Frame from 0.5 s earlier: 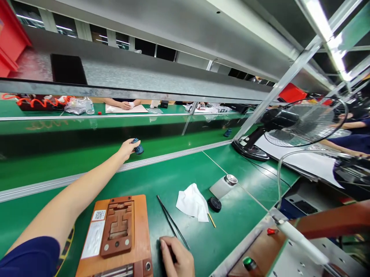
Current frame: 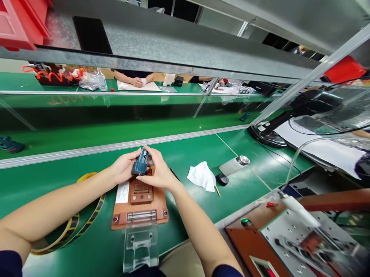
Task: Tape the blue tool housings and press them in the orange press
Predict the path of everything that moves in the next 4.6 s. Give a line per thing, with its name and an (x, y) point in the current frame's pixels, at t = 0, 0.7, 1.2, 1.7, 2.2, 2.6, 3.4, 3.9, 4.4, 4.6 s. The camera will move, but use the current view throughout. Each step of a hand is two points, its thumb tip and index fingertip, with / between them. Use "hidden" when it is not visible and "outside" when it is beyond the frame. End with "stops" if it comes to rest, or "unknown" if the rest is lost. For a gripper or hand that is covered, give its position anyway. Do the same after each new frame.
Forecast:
blue tool housing: (140, 162) (142, 180) stops
black tweezers: (175, 175) (175, 175) (181, 184) (184, 182) (171, 175) (123, 169) (164, 163) stops
yellow label strip roll with cardboard core: (72, 219) (72, 219) (72, 219) (81, 212) (75, 218) (71, 226) (82, 207) (76, 206) stops
clear hinged jig cover: (141, 246) (142, 246) (143, 195) stops
left hand: (143, 148)/(150, 152) outside/(135, 259) (131, 185)/(139, 184) (109, 184)/(108, 181) (95, 191)/(94, 182) (83, 199)/(80, 196) (118, 176)/(110, 173) (136, 230)/(143, 208) (137, 227)/(146, 208) (137, 226)/(146, 208)
right hand: (139, 177)/(144, 144) (140, 198)/(139, 167) (184, 192)/(187, 184) (189, 191)/(188, 191) (160, 178)/(160, 174) (108, 177)/(112, 172) (154, 169)/(156, 168) stops

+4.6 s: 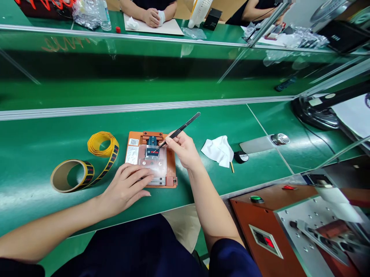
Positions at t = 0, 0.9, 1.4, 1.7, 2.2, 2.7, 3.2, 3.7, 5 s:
blue tool housing: (152, 147) (152, 147) (152, 147) (152, 147) (152, 147) (152, 146) (170, 166) (184, 173) (195, 174)
black tweezers: (179, 130) (183, 128) (191, 153) (196, 161) (196, 161) (196, 161) (196, 161) (196, 161) hidden
clear hinged jig cover: (152, 165) (152, 165) (156, 200) (150, 203) (151, 202) (149, 207) (149, 220) stops
left hand: (146, 189)/(155, 176) (153, 185)/(157, 159) (144, 205)/(151, 214) (145, 225)/(154, 219) (145, 218)/(152, 215) (142, 218)/(153, 218) (174, 157)/(173, 140) (190, 166)/(190, 148) (207, 194)/(198, 157)
right hand: (166, 138)/(167, 138) (169, 135)/(170, 134) (192, 160)/(190, 154) (170, 163)/(161, 155) (157, 157)/(149, 154) (147, 159)/(158, 151) (170, 188)/(178, 163) (197, 175)/(189, 178) (186, 186)/(203, 169)

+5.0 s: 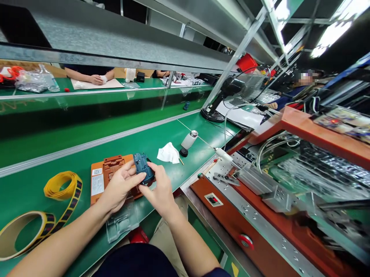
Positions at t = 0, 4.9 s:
blue tool housing: (143, 168) (191, 224)
left hand: (147, 173)/(145, 158) (191, 230)/(198, 221)
right hand: (143, 181)/(147, 163) outside

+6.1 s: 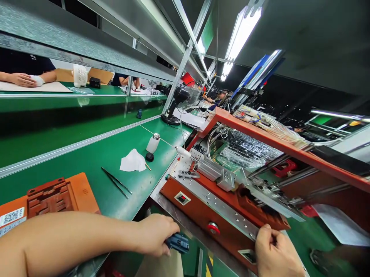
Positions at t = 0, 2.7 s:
blue tool housing: (176, 242) (216, 228)
left hand: (169, 264)/(174, 243) (215, 240)/(221, 222)
right hand: (267, 228)/(267, 237) (265, 208)/(263, 197)

